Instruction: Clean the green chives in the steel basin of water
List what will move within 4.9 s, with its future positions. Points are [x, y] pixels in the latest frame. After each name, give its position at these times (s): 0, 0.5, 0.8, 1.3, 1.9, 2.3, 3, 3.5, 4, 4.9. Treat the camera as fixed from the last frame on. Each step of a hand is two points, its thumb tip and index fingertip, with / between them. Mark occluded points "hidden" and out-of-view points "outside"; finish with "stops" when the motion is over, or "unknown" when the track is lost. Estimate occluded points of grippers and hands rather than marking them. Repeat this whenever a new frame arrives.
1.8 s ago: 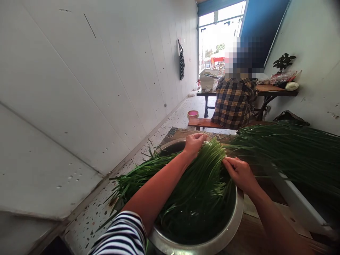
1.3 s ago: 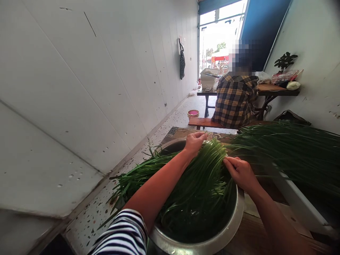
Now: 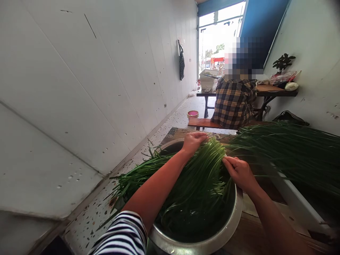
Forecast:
bunch of green chives on a skewer: [203, 169] [203, 169] [203, 169] [203, 169] [204, 169] [204, 172] [207, 171] [226, 127] [198, 175] [202, 173]
left hand: [209, 136]/[207, 135] [209, 135]/[207, 135] [209, 135]/[208, 135] [209, 135]/[207, 135] [212, 141]/[210, 139] [216, 149]/[215, 153] [196, 173]/[190, 172] [174, 210]/[163, 216] unknown
right hand: [223, 160]/[227, 171] [223, 160]/[227, 171] [222, 160]/[227, 171] [223, 160]/[227, 171] [223, 160]/[228, 171] [225, 161]/[220, 164] [248, 163]/[239, 157] [308, 140]/[277, 143] [235, 171]/[231, 176] [228, 165]/[226, 171]

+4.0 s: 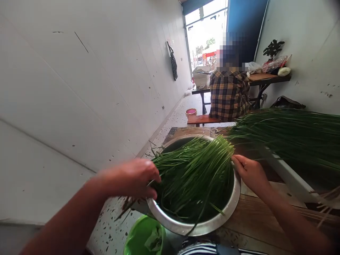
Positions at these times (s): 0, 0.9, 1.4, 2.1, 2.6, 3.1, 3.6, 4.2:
right hand: [231, 158]/[229, 163] [225, 153]/[225, 160] stops

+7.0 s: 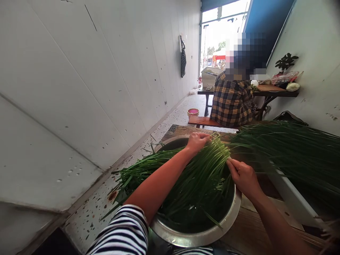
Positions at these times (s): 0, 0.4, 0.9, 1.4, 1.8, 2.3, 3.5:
bunch of green chives on a skewer: [205, 166] [205, 167] [205, 168] [208, 169] [211, 185] [213, 174] [313, 51]
left hand: [210, 137]/[212, 137] [210, 138]/[212, 138] [212, 141]/[215, 141] [220, 139]/[225, 143] [222, 153]/[218, 159] [214, 167]/[214, 158] [283, 115]/[270, 122]
right hand: [226, 161]/[227, 171] [226, 161]/[227, 171] [226, 161]/[226, 169] [235, 162]/[227, 160] [243, 174]/[233, 177] [258, 168]/[245, 166] unknown

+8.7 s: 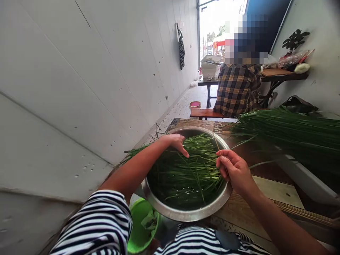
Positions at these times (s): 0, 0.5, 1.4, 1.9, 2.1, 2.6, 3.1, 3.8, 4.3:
bunch of loose green chives: [181, 161] [181, 164] [181, 163] [183, 144] [180, 141] [177, 145] stops
thin bamboo skewer: [217, 143] [218, 144] [218, 145] [213, 139] [207, 140] [225, 136] [219, 138] [214, 139] [211, 138]
left hand: [188, 157]/[185, 141] [185, 165]/[184, 149] [173, 170]/[183, 147] [180, 149]/[184, 133] [178, 144]/[180, 130] [190, 140]/[202, 131] [209, 139]/[211, 140] [207, 130]/[207, 131] [207, 131]/[208, 131]
right hand: [219, 156]/[217, 156] [220, 155]/[218, 156] [219, 156]/[217, 157] [219, 158]/[215, 159] [214, 158]/[211, 159] [225, 152]/[224, 147] [222, 151]/[220, 146] [218, 152]/[213, 144] [216, 150]/[212, 143]

